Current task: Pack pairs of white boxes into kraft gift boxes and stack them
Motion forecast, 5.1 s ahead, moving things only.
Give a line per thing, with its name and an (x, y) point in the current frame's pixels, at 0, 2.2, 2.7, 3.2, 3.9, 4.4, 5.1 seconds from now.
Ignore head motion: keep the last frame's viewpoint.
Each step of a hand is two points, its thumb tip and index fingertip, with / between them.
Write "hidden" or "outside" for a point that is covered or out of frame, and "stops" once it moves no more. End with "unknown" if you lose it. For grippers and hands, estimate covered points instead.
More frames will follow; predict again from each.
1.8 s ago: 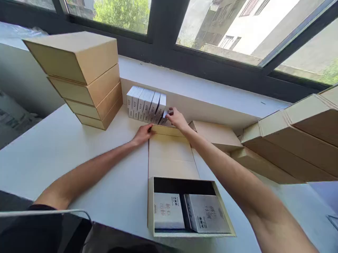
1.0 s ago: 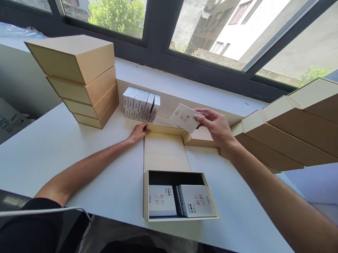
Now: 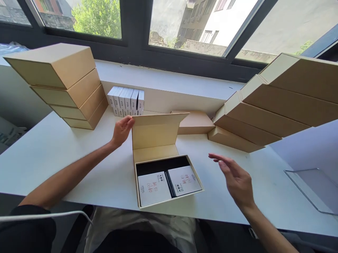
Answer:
kraft gift box: (164, 169) (52, 114) (54, 116) (49, 112) stops
kraft gift box: (195, 122) (195, 122) (188, 122) (175, 144) (158, 162) (155, 165) (156, 156)
left hand: (132, 122)/(137, 125) (32, 101)/(37, 109) (43, 108)/(40, 109) unknown
right hand: (218, 161)/(210, 155) (202, 150)/(201, 143) (196, 115)/(201, 113) (188, 139)/(192, 134) (180, 160)/(185, 163) (191, 155)/(183, 160) (143, 97)/(147, 95)

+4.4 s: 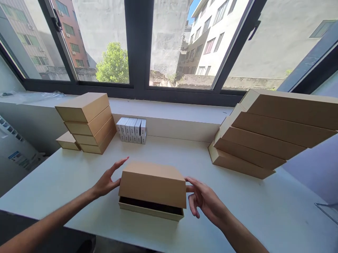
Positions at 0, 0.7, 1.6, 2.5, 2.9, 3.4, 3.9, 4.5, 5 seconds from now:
kraft gift box: (153, 190) (155, 180) (154, 185) stops
small white box: (143, 127) (144, 125) (154, 183) (133, 192) stops
small white box: (143, 139) (143, 139) (143, 139) (143, 139) (145, 135) (147, 136) (164, 149) (152, 177) (150, 179)
left hand: (127, 177)/(130, 163) (141, 154)/(143, 152) (135, 155)/(140, 151) (136, 154)/(141, 150) (138, 153)/(142, 151) (137, 154)/(142, 151) (136, 155)/(140, 151) stops
right hand: (185, 177)/(179, 184) (143, 126)/(147, 123) (169, 193)/(157, 184) (143, 132)/(143, 135) (142, 133)/(147, 127) (145, 135)/(147, 132) (163, 138)/(164, 139) (148, 185)/(144, 180) (155, 179)/(150, 174)

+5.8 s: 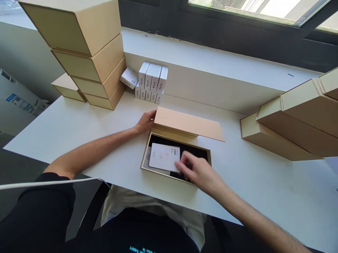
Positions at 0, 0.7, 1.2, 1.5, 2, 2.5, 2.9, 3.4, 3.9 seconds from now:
kraft gift box: (178, 148) (182, 159) (183, 150) (180, 148) (181, 149) (179, 148) (181, 149) (180, 149) (181, 152)
small white box: (129, 78) (129, 78) (126, 74) (130, 65) (130, 68) (130, 69) (136, 72) (138, 72) (140, 72)
left hand: (157, 118)/(164, 113) (160, 117)/(165, 115) (164, 115)/(167, 115) stops
right hand: (177, 159)/(186, 167) (156, 129)/(163, 135) (126, 78)/(128, 70) (130, 65)/(131, 61) (132, 66)/(133, 64) (133, 65)/(135, 60) (131, 64)/(137, 66) (137, 54)/(144, 61) (166, 74)/(169, 71)

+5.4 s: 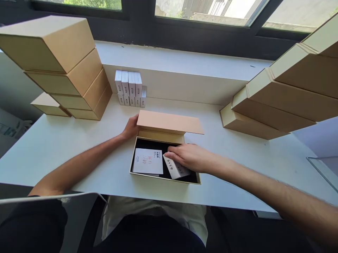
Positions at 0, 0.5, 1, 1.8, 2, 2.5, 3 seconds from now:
small white box: (143, 97) (143, 97) (143, 97) (144, 97) (146, 97) (177, 88) (174, 167)
right hand: (164, 154)/(174, 159) (170, 157)/(165, 158) (167, 155)/(164, 160) (142, 94)/(144, 96) (141, 94)/(144, 96) (181, 82)/(179, 82) (165, 166)/(162, 164)

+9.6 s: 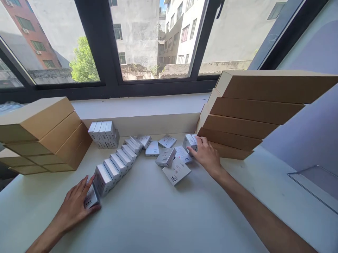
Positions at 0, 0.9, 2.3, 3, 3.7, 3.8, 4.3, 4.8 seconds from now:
small white box: (92, 196) (88, 184) (69, 205) stops
pair of small white boxes: (191, 143) (138, 132) hidden hidden hidden hidden hidden hidden
small white box: (145, 141) (145, 141) (145, 141) (145, 143) (135, 148) (134, 148) (135, 150) (135, 151)
small white box: (153, 148) (153, 148) (153, 148) (153, 147) (138, 148) (138, 148) (138, 150) (139, 151)
small white box: (183, 155) hidden (161, 157) (161, 158) (162, 159) (162, 159) (150, 146) (143, 150)
left hand: (97, 199)/(93, 175) (99, 191)/(91, 171) (131, 151)/(135, 132) (144, 155)/(148, 136) (138, 159)/(136, 137) (137, 158)/(137, 138) stops
right hand: (189, 145)/(194, 138) (139, 137)/(144, 129) (158, 161)/(162, 149) (154, 155)/(151, 141) (136, 140)/(137, 144) (138, 143)/(140, 142) (145, 143)/(146, 146) (161, 145)/(162, 133)

